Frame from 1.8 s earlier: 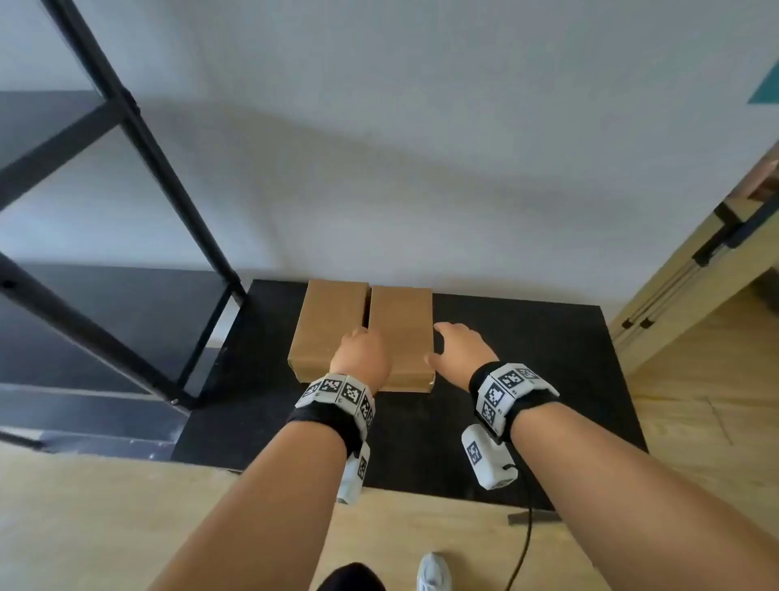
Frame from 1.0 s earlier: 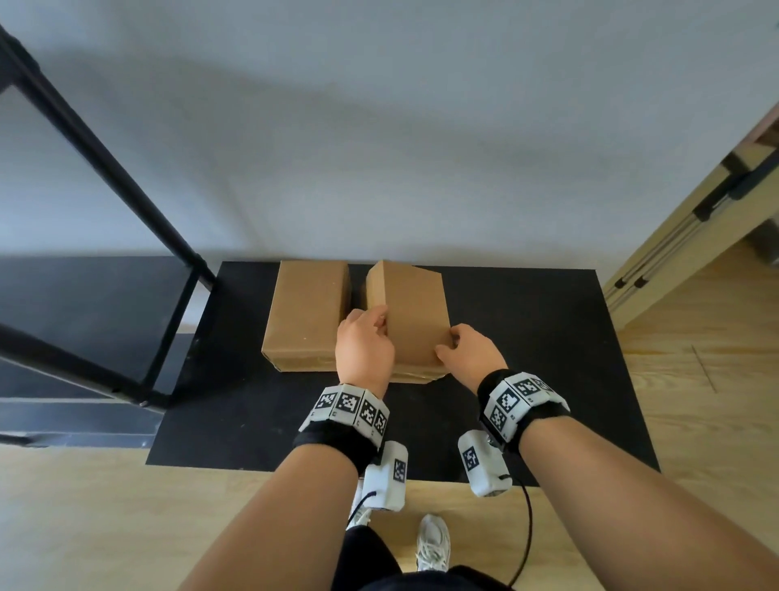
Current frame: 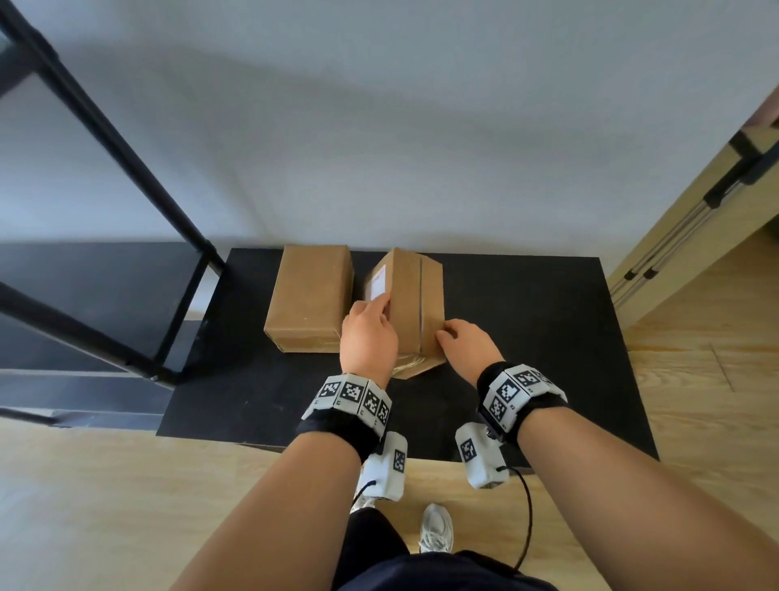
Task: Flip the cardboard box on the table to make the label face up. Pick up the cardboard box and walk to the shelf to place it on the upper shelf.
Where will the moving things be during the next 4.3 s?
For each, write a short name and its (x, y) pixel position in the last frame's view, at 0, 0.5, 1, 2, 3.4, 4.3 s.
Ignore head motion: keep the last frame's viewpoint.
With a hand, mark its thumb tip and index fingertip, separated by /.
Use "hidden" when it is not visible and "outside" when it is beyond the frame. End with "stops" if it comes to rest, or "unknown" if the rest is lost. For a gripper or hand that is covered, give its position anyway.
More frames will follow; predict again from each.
brown cardboard box with label: (407, 311) (437, 324) (424, 342) (422, 333) (468, 110) (486, 93)
left hand: (378, 311)/(384, 289) (404, 338)/(403, 318) (402, 319)/(400, 293) (403, 333)/(384, 342) (406, 154)/(383, 128) (421, 135)/(394, 110)
right hand: (441, 330)/(439, 329) (459, 323)/(469, 324) (459, 333)/(445, 305) (444, 329)/(452, 325) (534, 135)/(524, 95) (565, 121)/(554, 84)

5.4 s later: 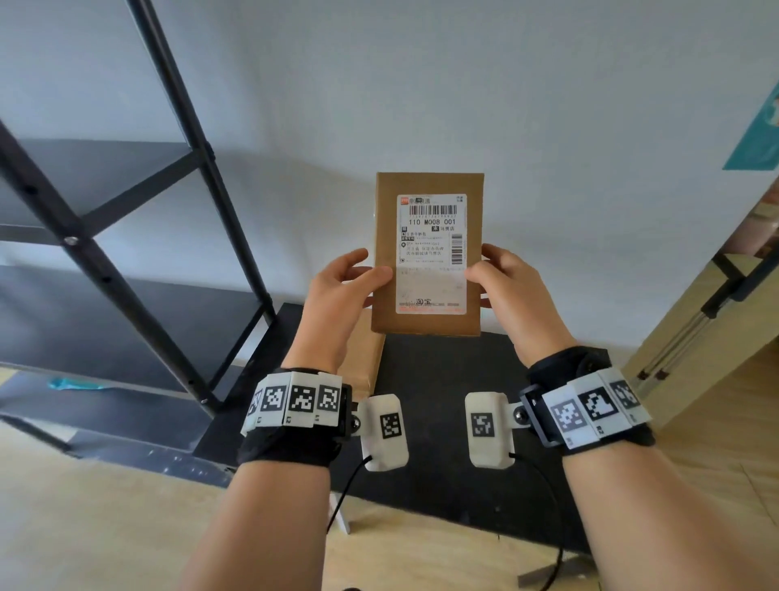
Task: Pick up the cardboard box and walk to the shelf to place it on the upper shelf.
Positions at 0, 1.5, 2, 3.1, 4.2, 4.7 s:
brown cardboard box with label: (427, 253) outside outside outside outside outside
left hand: (385, 266)/(367, 250) outside outside outside outside outside
right hand: (464, 263)/(463, 246) outside outside outside outside outside

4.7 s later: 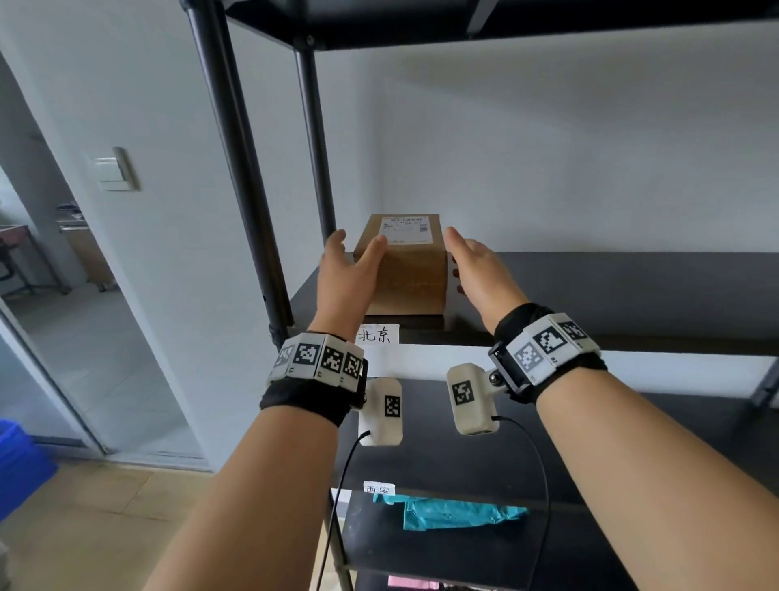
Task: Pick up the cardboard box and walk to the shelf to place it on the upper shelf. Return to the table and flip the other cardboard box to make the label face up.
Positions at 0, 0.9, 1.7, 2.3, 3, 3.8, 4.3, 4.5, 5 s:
brown cardboard box with label: (405, 262) (541, 307) hidden hidden hidden hidden hidden hidden hidden
left hand: (382, 232)/(343, 227) outside outside outside outside outside outside outside outside
right hand: (450, 226)/(435, 237) outside outside outside outside outside outside outside outside

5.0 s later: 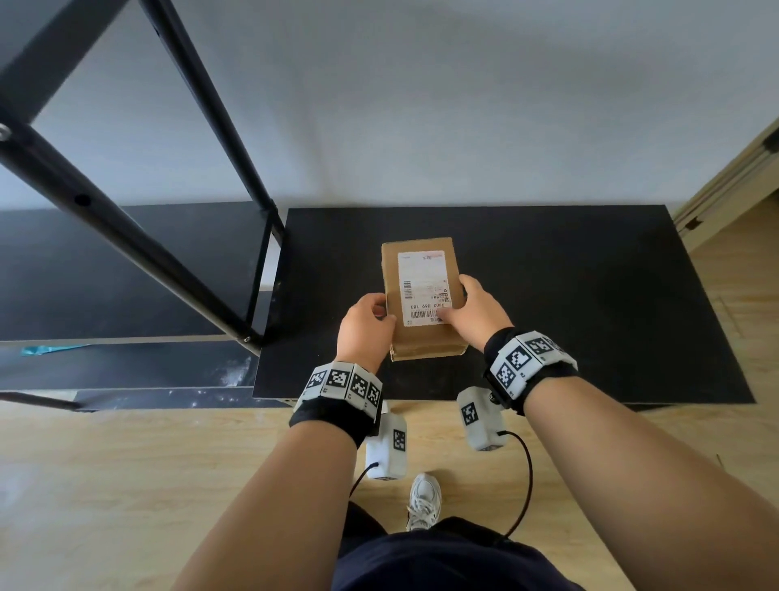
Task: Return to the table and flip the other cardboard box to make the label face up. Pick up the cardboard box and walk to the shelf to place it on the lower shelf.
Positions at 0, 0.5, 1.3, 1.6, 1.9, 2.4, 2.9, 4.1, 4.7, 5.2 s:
brown cardboard box with label: (424, 297) (409, 337) (400, 306) (401, 307) (401, 263) (399, 95) outside outside (401, 76) (285, 206)
left hand: (389, 313)/(383, 294) (376, 310)/(380, 279) (382, 308)/(366, 320) (380, 308)/(369, 318) (365, 264)/(362, 267) (331, 115)/(333, 113) (334, 38)/outside (352, 19)/(348, 6) (322, 99)/(311, 86) (173, 257)/(173, 223)
right hand: (436, 307)/(455, 278) (430, 306)/(399, 287) (434, 298)/(452, 282) (431, 303)/(429, 315) (434, 261)/(427, 270) (459, 102)/(442, 89) (496, 45)/outside (544, 10)/outside (461, 85)/(441, 64) (304, 207)/(324, 181)

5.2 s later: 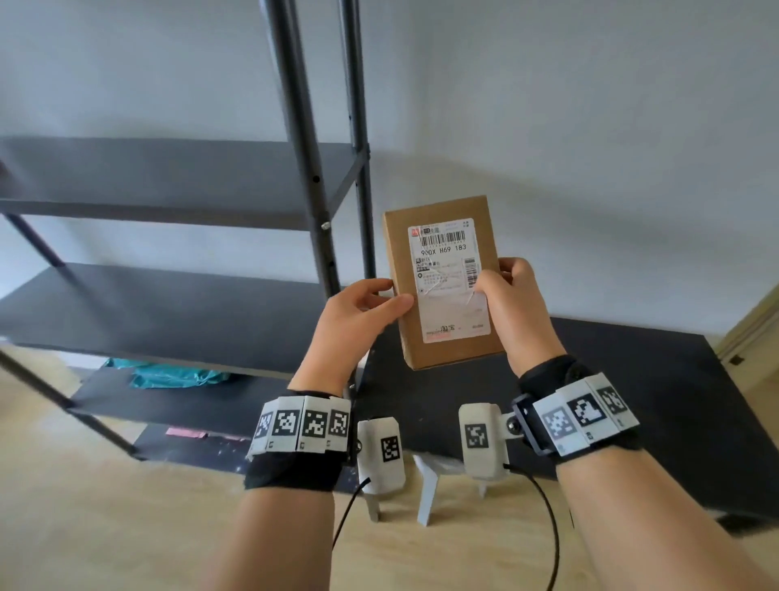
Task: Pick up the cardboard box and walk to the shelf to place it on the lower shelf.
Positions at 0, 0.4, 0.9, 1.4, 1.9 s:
brown cardboard box with label: (444, 281) (269, 368) outside outside outside
left hand: (409, 293)/(394, 280) (218, 385)/(224, 363) outside outside outside
right hand: (479, 277)/(486, 267) (302, 365)/(317, 348) outside/(17, 398) outside outside

